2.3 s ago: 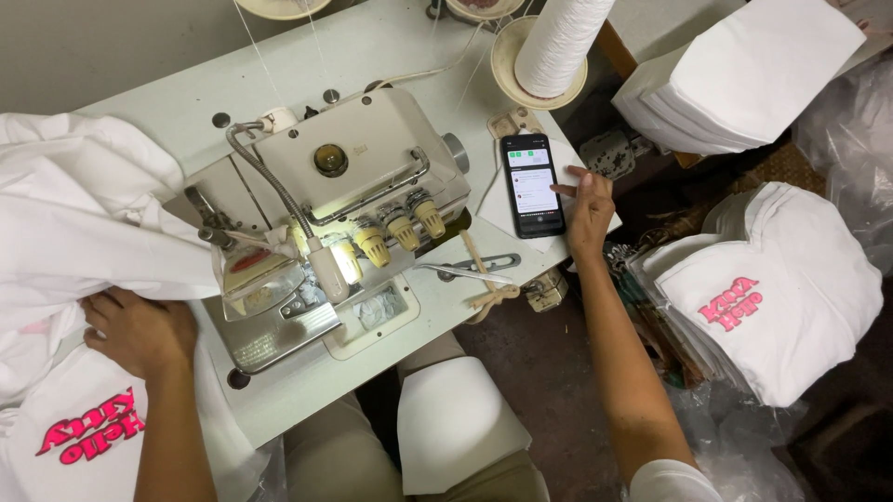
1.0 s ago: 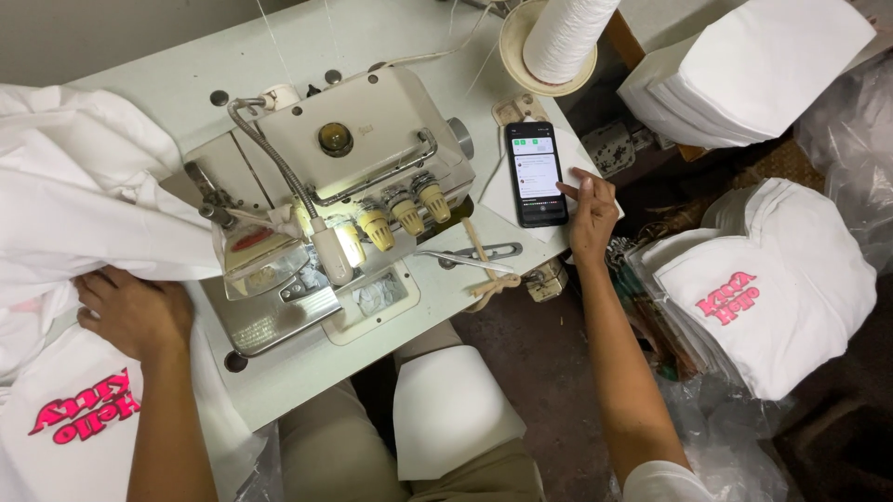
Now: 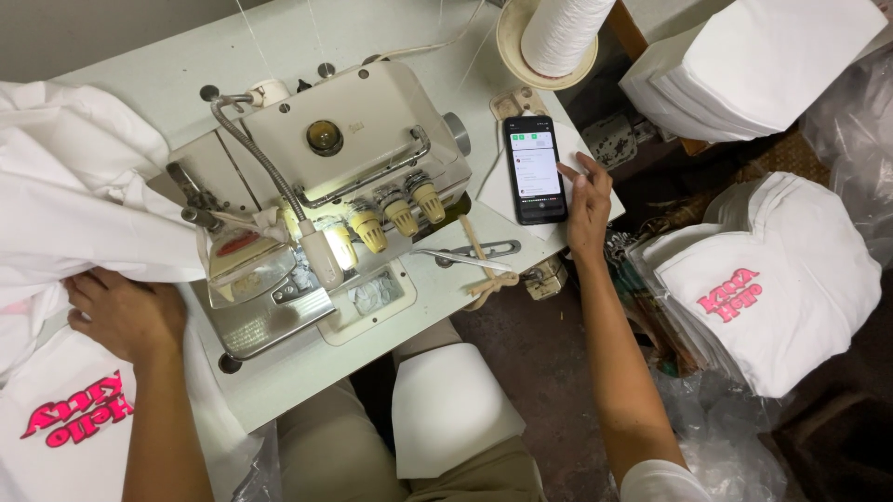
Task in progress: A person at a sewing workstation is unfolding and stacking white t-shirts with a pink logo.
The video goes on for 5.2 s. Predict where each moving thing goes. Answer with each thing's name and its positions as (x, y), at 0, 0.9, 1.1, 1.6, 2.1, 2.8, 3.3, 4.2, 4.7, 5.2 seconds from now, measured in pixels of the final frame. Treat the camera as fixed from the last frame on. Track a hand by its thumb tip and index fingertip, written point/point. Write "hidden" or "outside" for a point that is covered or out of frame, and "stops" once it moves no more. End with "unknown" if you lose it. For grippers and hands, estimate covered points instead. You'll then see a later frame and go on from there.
white shirt panel with pink logo: (70, 439) (70, 439) (70, 439) (70, 439) (70, 439) (70, 439) (70, 439) (70, 439) (114, 422) (234, 418)
left hand: (146, 276)/(92, 264) (149, 276)/(92, 264) (148, 276)/(91, 264) (151, 278)/(94, 265) (149, 278)/(91, 265) (124, 295)/(105, 281) outside outside (93, 344)/(89, 354) (164, 323)/(148, 311)
right hand: (580, 179)/(559, 166) (596, 179)/(564, 178) (598, 182)/(562, 190) (580, 177)/(556, 167) (601, 183)/(571, 172) (591, 218)/(567, 208) (588, 234)/(561, 225) (566, 278)/(558, 250) (207, 469)/(189, 436) (270, 462)/(270, 451)

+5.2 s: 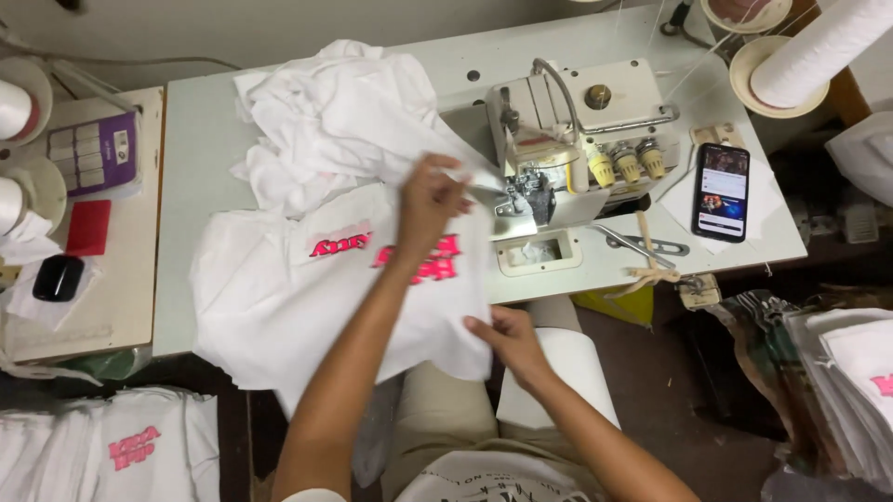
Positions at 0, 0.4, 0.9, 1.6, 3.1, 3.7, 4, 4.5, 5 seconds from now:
white shirt panel with pink logo: (412, 307) (454, 315) (433, 299) (433, 299) (435, 311) (448, 313) (424, 316) (456, 272) (450, 277)
plain white fabric piece: (565, 374) (565, 374) (563, 382) (554, 379) (489, 303) (522, 314) (485, 322) (493, 255) (521, 255)
left hand: (463, 186)/(456, 176) (505, 219)/(502, 184) (520, 422)/(521, 413) (555, 357)/(550, 352) (437, 265)/(429, 258) (395, 286)/(397, 280) (366, 277)/(364, 270) (497, 194)/(491, 182) (533, 229)/(528, 206)
right hand: (463, 321)/(461, 317) (540, 322)/(540, 321) (606, 372)/(598, 363) (573, 396)/(576, 374) (566, 347)/(565, 334) (615, 352)/(617, 341) (585, 382)/(593, 369) (540, 292)/(553, 270) (552, 257)/(554, 253)

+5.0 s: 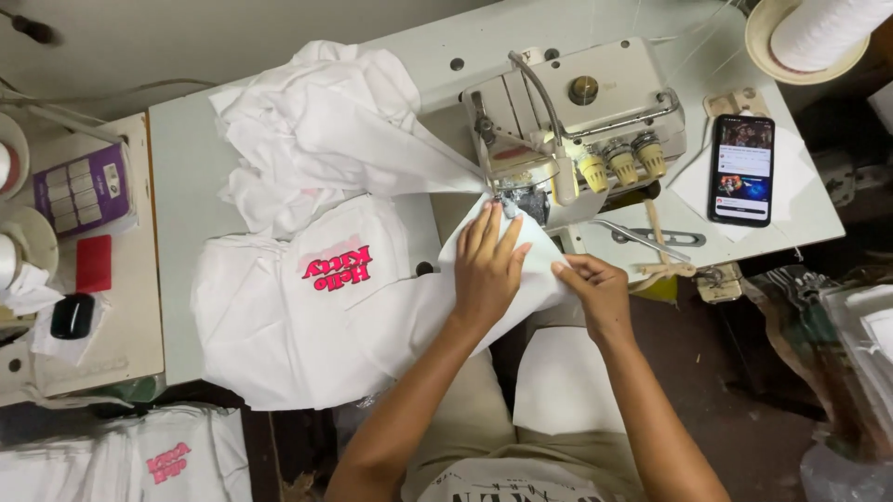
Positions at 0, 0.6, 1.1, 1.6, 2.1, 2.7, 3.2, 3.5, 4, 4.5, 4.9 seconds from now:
white shirt panel with pink logo: (446, 293) (460, 278) (421, 267) (394, 193) (384, 190) (353, 136) (353, 136) (353, 136) (353, 136) hidden hidden
white shirt panel with pink logo: (300, 300) (300, 300) (300, 300) (300, 300) (300, 300) (303, 311) (303, 328) (411, 325) (428, 317) (432, 302) (432, 302)
plain white fabric piece: (519, 265) (490, 257) (496, 262) (470, 199) (442, 202) (431, 163) (431, 163) hidden hidden hidden hidden
left hand: (525, 243)/(518, 218) (445, 295)/(417, 270) (492, 233)/(472, 197) (447, 151)/(424, 121) (405, 249)/(432, 266) (364, 206)/(356, 219) (281, 230)/(264, 219) (463, 221)/(458, 199) (493, 245)/(485, 216) (522, 417)/(519, 416) (542, 378)/(546, 378)
right hand: (551, 267)/(555, 260) (516, 263)/(518, 260) (528, 299)/(529, 304) (518, 230)/(523, 259) (555, 288)/(561, 321) (446, 318)/(457, 333) (367, 355)/(375, 349) (489, 339)/(492, 340) (540, 320)/(546, 316) (588, 388)/(585, 379) (575, 417)/(576, 397)

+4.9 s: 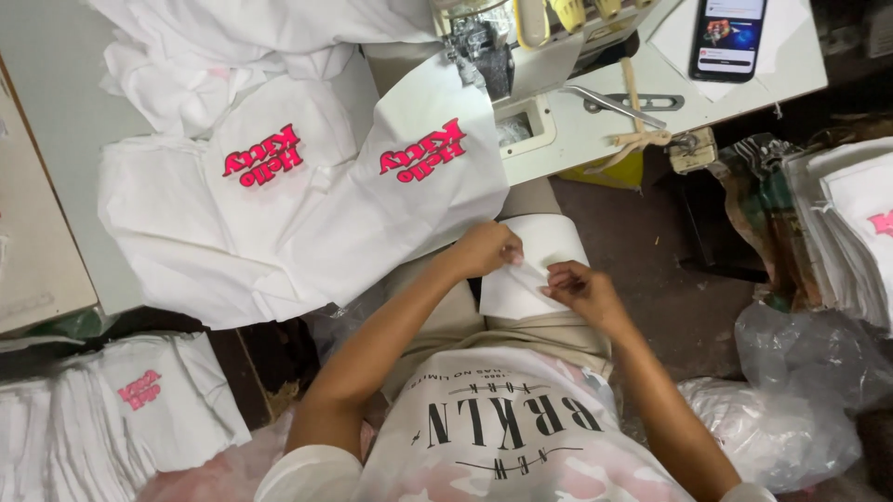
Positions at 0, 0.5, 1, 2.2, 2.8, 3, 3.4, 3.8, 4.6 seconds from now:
white shirt panel with pink logo: (391, 195) (391, 195) (391, 195) (391, 195) (377, 222) (392, 272) (399, 227) (338, 240) (401, 178)
plain white fabric piece: (530, 272) (538, 269) (535, 269) (428, 230) (424, 218) (439, 296) (468, 249) (414, 271) (483, 129)
left hand: (511, 261)/(515, 260) (496, 289)/(498, 282) (490, 298)/(487, 290) (445, 59)/(423, 56) (340, 155)/(342, 152) (202, 212)/(193, 219) (297, 225)/(288, 221) (197, 179)/(154, 182) (486, 98)/(473, 65)
right hand: (544, 293)/(545, 275) (529, 318)/(525, 299) (533, 299)/(528, 284) (497, 234)/(500, 223) (504, 257)/(506, 247) (554, 296)/(553, 279) (573, 245)/(585, 240) (543, 291)/(571, 275) (518, 131)/(519, 132)

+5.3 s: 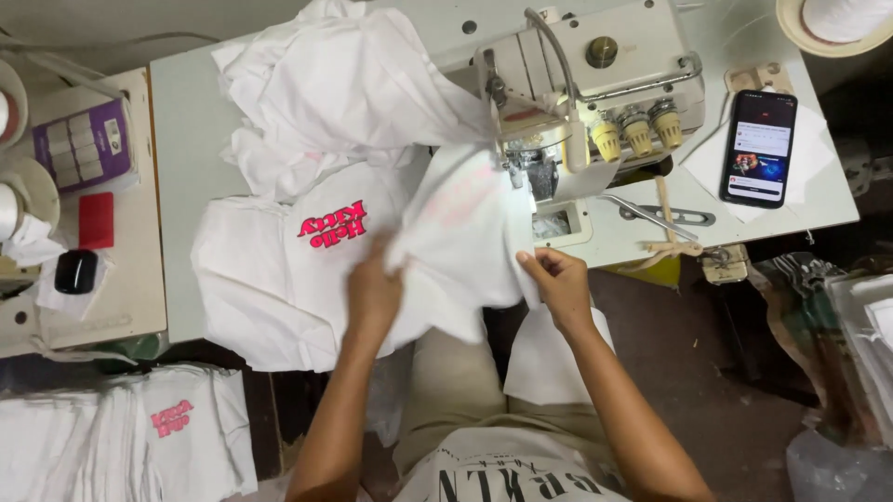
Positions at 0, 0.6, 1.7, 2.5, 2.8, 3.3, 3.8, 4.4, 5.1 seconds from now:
white shirt panel with pink logo: (449, 251) (420, 213) (366, 86) (359, 93) (359, 93) (359, 93) (359, 93) hidden hidden
white shirt panel with pink logo: (293, 265) (293, 265) (293, 265) (284, 274) (297, 276) (310, 291) (417, 281) (421, 264) (421, 264)
plain white fabric piece: (488, 230) (500, 231) (447, 130) (447, 130) (447, 130) hidden hidden hidden hidden
plain white fabric piece: (547, 363) (547, 363) (547, 363) (547, 363) (547, 363) (547, 363) (547, 363) (563, 354) (562, 361)
left hand: (414, 258)/(389, 227) (493, 170)/(474, 135) (333, 58)/(307, 59) (377, 193)/(366, 188) (386, 208)/(380, 212) (269, 241)/(274, 254) (488, 214)/(487, 187) (530, 406)/(523, 395) (532, 381)/(534, 375)
right hand: (518, 256)/(519, 260) (530, 241)/(530, 251) (530, 225)/(538, 257) (530, 228)/(533, 258) (464, 266)/(466, 281) (353, 333)/(353, 330) (523, 325)/(522, 325) (585, 338)/(579, 332) (568, 382)/(566, 373)

